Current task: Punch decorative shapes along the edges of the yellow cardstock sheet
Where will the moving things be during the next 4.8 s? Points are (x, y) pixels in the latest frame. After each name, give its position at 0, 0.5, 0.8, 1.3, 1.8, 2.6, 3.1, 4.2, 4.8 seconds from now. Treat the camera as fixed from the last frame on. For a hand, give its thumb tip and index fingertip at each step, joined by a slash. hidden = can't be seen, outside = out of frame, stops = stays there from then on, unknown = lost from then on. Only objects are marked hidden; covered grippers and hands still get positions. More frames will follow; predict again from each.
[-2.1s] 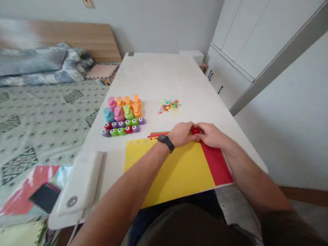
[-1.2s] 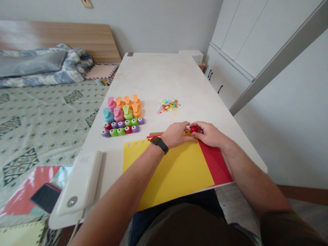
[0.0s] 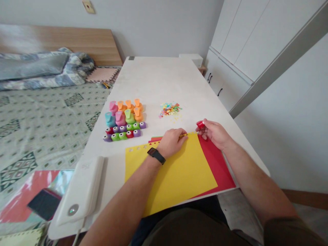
small red craft punch: (201, 126) (203, 123) (201, 122) (194, 114) (151, 109) (186, 113) (197, 115) (199, 118) (201, 116)
right hand: (202, 120)/(199, 126) (206, 116)/(198, 124) (204, 116)/(198, 123) (197, 111)/(194, 114) (145, 105)/(153, 109) (185, 108)/(187, 114) (197, 111)/(197, 116) (197, 113)/(198, 117) (200, 111)/(201, 116)

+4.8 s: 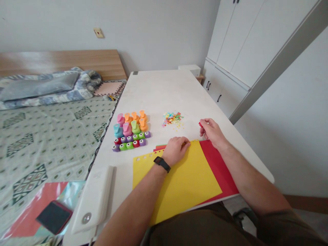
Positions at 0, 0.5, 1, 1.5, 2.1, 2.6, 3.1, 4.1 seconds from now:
yellow cardstock sheet: (175, 178) (177, 168) (183, 152) (188, 161) (191, 166) stops
left hand: (189, 144)/(189, 145) (180, 129)/(179, 130) (157, 125)/(156, 127) (163, 133)/(162, 135) (165, 132)/(169, 138) (166, 134)/(168, 136) (166, 133)/(167, 138) (164, 133)/(165, 137)
right hand: (200, 120)/(201, 123) (206, 116)/(206, 121) (207, 116)/(207, 121) (206, 116)/(207, 120) (203, 117)/(205, 121) (204, 117)/(205, 120) (201, 120)/(202, 122) (200, 120)/(202, 122)

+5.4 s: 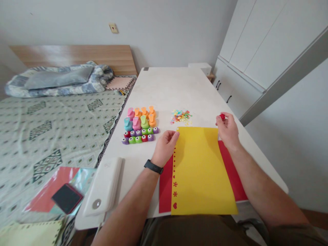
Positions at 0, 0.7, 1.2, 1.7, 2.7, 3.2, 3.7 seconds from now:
yellow cardstock sheet: (200, 169) (200, 177) (200, 178) (200, 178) (199, 176) (199, 174) (200, 169)
small red craft punch: (222, 118) (161, 126) (156, 136) stops
left hand: (179, 133)/(179, 136) (179, 140)/(180, 140) (179, 141)/(180, 141) (178, 141)/(180, 142) (178, 141)/(180, 142) (179, 140)/(179, 141) (179, 139)/(180, 139)
right hand: (218, 117)/(221, 114) (163, 127)/(162, 125) (159, 136)/(160, 137) (160, 136)/(159, 136) (155, 130)/(159, 131) (198, 125)/(199, 125) (219, 126)/(220, 127)

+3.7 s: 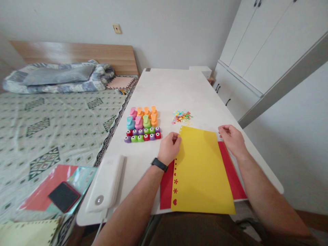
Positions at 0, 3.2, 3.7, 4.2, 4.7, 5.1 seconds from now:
right hand: (219, 127)/(219, 129) (229, 126)/(224, 131) (229, 126)/(223, 131) unknown

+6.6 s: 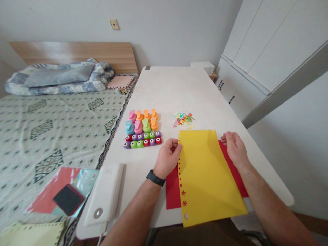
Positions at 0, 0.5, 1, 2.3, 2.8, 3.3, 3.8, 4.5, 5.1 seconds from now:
yellow cardstock sheet: (205, 173) (206, 173) (207, 174) (204, 184) (199, 190) (200, 186) (203, 179) stops
large pink craft punch: (133, 115) (133, 115) (133, 115) (133, 115) (128, 110) (121, 103) (184, 119) (190, 125) (188, 127)
left hand: (183, 145)/(181, 145) (184, 144)/(182, 144) (185, 143)/(182, 143) (184, 140)/(183, 147) (183, 142)/(185, 133) (183, 142)/(185, 142) (184, 139)/(182, 147) stops
right hand: (228, 133)/(224, 137) (226, 134)/(224, 135) (221, 136)/(223, 133) (134, 112)/(141, 106) unknown

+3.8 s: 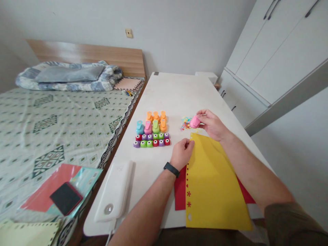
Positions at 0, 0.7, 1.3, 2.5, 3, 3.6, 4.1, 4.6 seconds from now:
large pink craft punch: (195, 122) (199, 128) (198, 130) (196, 134) (196, 134) (196, 131) (214, 119) (226, 118)
right hand: (197, 116)/(199, 116) (200, 123)/(199, 121) (199, 124)/(199, 122) (197, 128)/(199, 127) (196, 128)/(203, 127) (198, 124)/(203, 125) (216, 112)/(220, 116) (225, 113)/(228, 113)

